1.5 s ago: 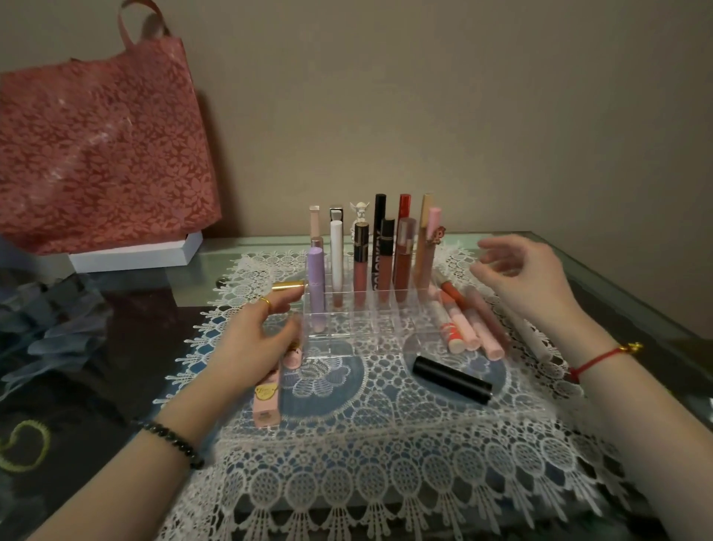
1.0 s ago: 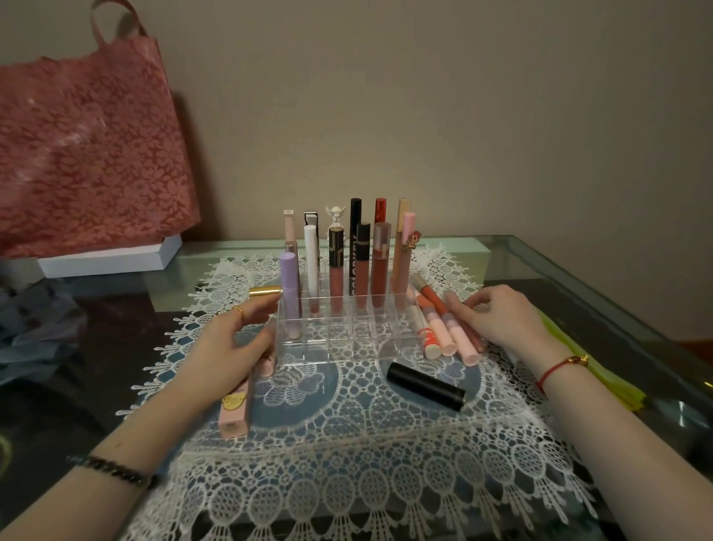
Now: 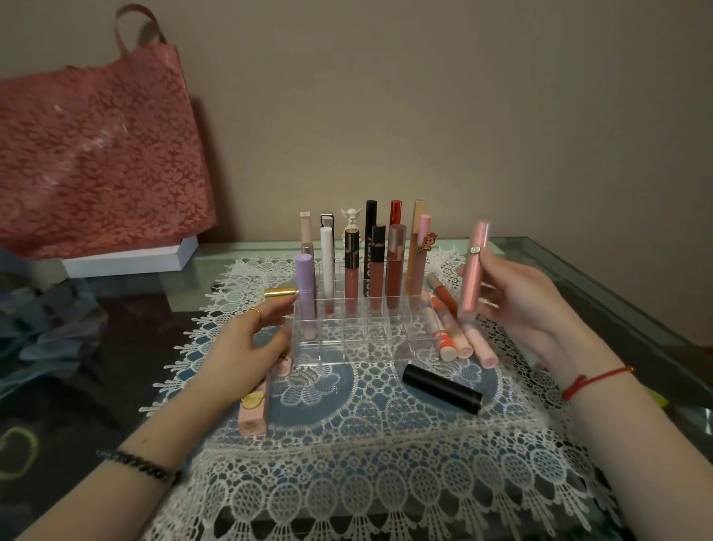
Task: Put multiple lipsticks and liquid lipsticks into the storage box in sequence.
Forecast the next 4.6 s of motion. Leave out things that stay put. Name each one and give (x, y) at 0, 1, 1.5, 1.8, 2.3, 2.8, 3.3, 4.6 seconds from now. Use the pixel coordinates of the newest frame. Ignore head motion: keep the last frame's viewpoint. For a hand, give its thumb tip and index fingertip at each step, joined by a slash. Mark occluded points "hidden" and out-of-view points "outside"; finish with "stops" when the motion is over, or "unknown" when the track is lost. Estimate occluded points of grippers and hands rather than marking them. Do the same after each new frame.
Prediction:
rose-pink lip gloss tube with silver emblem: (475, 267) (331, 273) (333, 291) stops
orange-red lip gloss with silver cap: (441, 292) (441, 292) (441, 292) (441, 292) (441, 292) (441, 292) (444, 295) (409, 214)
right hand: (474, 252)/(458, 266) (327, 264)/(330, 229) (329, 287)/(330, 253) (328, 285)/(332, 254) (329, 286)/(337, 255) (433, 238)/(440, 217) (437, 286)/(448, 275) (401, 217)/(410, 192)

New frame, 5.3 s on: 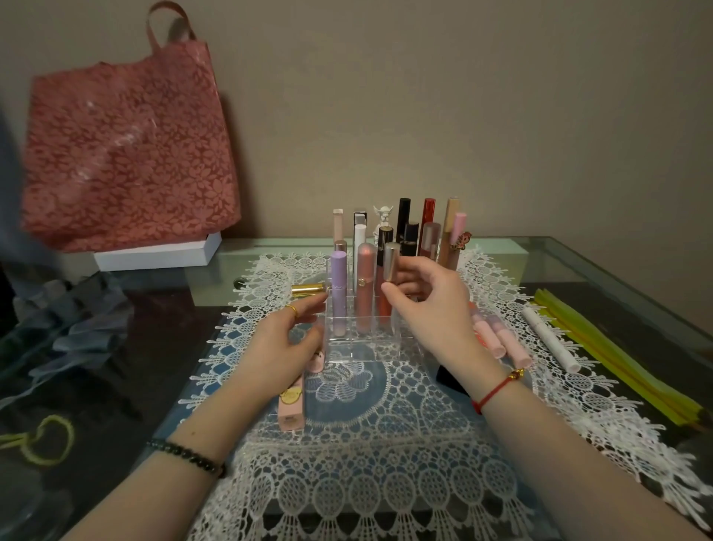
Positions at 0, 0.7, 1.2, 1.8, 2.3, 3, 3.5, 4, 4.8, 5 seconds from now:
slim white lipstick tube: (549, 339) (549, 339) (549, 339) (535, 320) (527, 310) (458, 256) (414, 280) (409, 294) stops
right hand: (382, 283)/(388, 255) (381, 295)/(388, 260) (450, 242)/(454, 224) (479, 283)/(477, 267) (524, 311)/(524, 302) (467, 236)/(476, 205) (414, 260)/(419, 228) (408, 274)/(413, 245) (414, 273)/(421, 243) (465, 233)/(477, 210)

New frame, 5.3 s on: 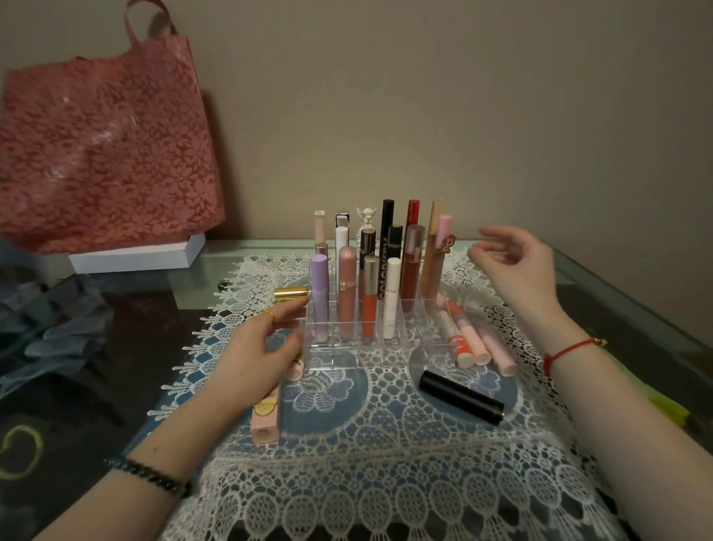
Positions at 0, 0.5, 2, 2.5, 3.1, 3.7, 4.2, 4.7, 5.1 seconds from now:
coral lipstick tube with pale pink band: (455, 309) (452, 309) (435, 265) (423, 284) (418, 301) stops
left hand: (304, 331)/(312, 295) (301, 332)/(312, 294) (300, 333)/(311, 296) (302, 331)/(313, 295) (301, 332)/(312, 295) (302, 332)/(313, 294) (301, 328)/(310, 296) (282, 296)/(281, 269) (290, 297)/(290, 289)
right hand: (468, 251)/(477, 229) (436, 295)/(439, 286) (427, 277)/(436, 242) (412, 289)/(418, 268) (412, 299)/(417, 270) (411, 300)/(419, 264) (431, 277)/(435, 259) (457, 267)/(450, 257) (460, 266)/(454, 257)

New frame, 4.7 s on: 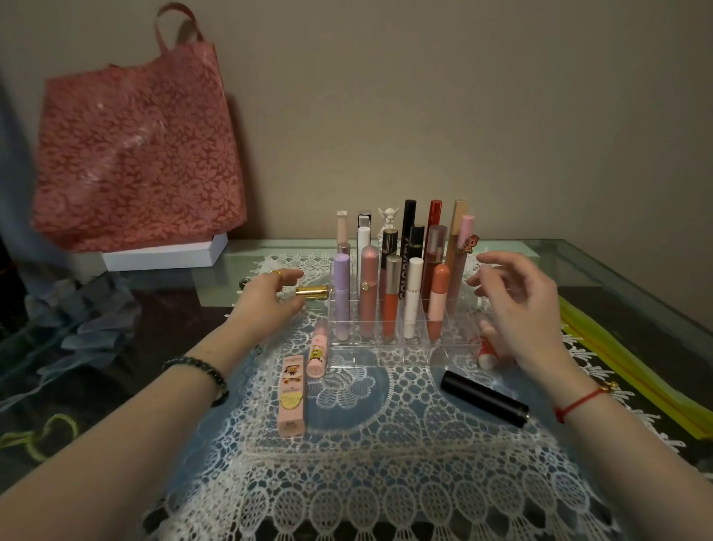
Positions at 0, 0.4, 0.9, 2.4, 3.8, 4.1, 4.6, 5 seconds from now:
short lip gloss with gold cap: (312, 292) (314, 292) (285, 254) (488, 261) (463, 296) (462, 300) stops
left hand: (304, 295)/(303, 269) (311, 296)/(311, 288) (282, 233)/(281, 210) (338, 324)/(317, 275) (347, 342)/(331, 295) (349, 344)/(332, 298) (334, 365)/(331, 305) (335, 363)/(316, 283)
right hand: (480, 267)/(473, 257) (483, 266)/(477, 257) (476, 265)/(472, 252) (478, 266)/(493, 236) (451, 302)/(467, 272) (457, 292)/(474, 268) (466, 276)/(475, 262) (427, 302)/(425, 286)

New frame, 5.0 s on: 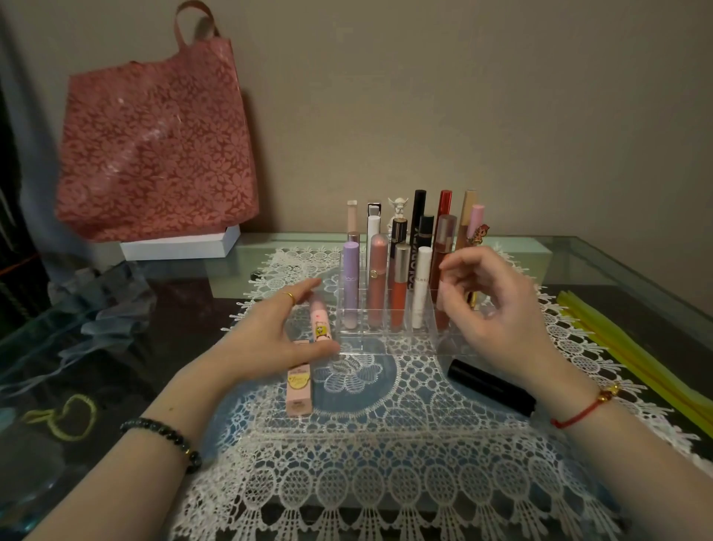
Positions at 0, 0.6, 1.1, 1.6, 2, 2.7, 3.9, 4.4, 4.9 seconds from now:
pink cartoon lip gloss with translucent cap: (320, 321) (337, 287) (355, 274) (349, 300) (348, 314) (350, 322) stops
rectangular pink cartoon lipstick: (299, 385) (299, 385) (299, 385) (299, 385) (299, 385) (299, 385) (304, 354) (315, 336) (383, 274)
left hand: (343, 348)/(325, 271) (364, 333)/(340, 231) (337, 289)/(347, 264) (331, 288)/(351, 283) (328, 287)/(347, 302) (297, 281)/(307, 286) (306, 322)/(312, 303) (314, 309)/(316, 271) (328, 298)/(314, 261)
right hand: (436, 288)/(434, 271) (334, 291)/(341, 261) (348, 280)/(357, 254) (341, 290)/(347, 282) (340, 302)/(344, 290) (338, 316)/(340, 271) (287, 403)/(305, 352) (302, 356)/(327, 321) (369, 286)/(397, 239)

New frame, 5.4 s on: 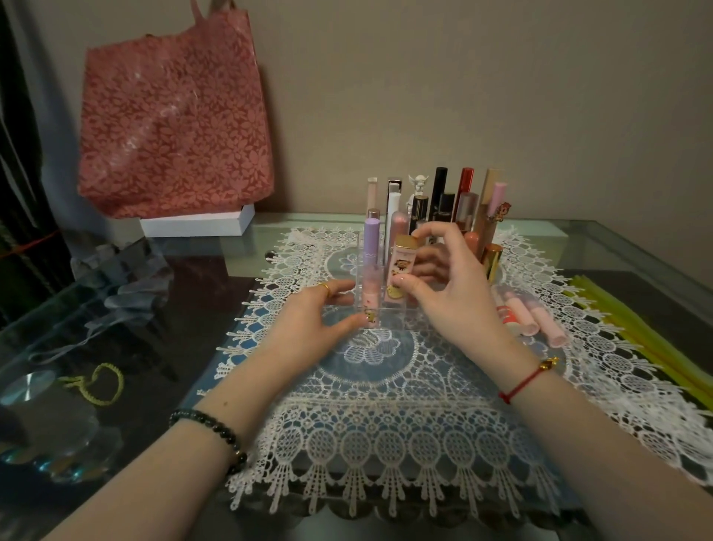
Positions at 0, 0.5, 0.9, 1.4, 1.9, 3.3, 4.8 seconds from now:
rectangular pink cartoon lipstick: (400, 269) (394, 287) (392, 294) stops
thick black lipstick tube: (510, 361) (510, 361) (510, 361) (510, 361) (525, 363) (438, 279) (422, 301)
right hand: (390, 276)/(406, 234) (387, 289)/(398, 254) (391, 288)/(397, 260) (447, 238)/(450, 213) (477, 361)/(469, 329) (414, 269)/(419, 237) (397, 276)/(385, 258)

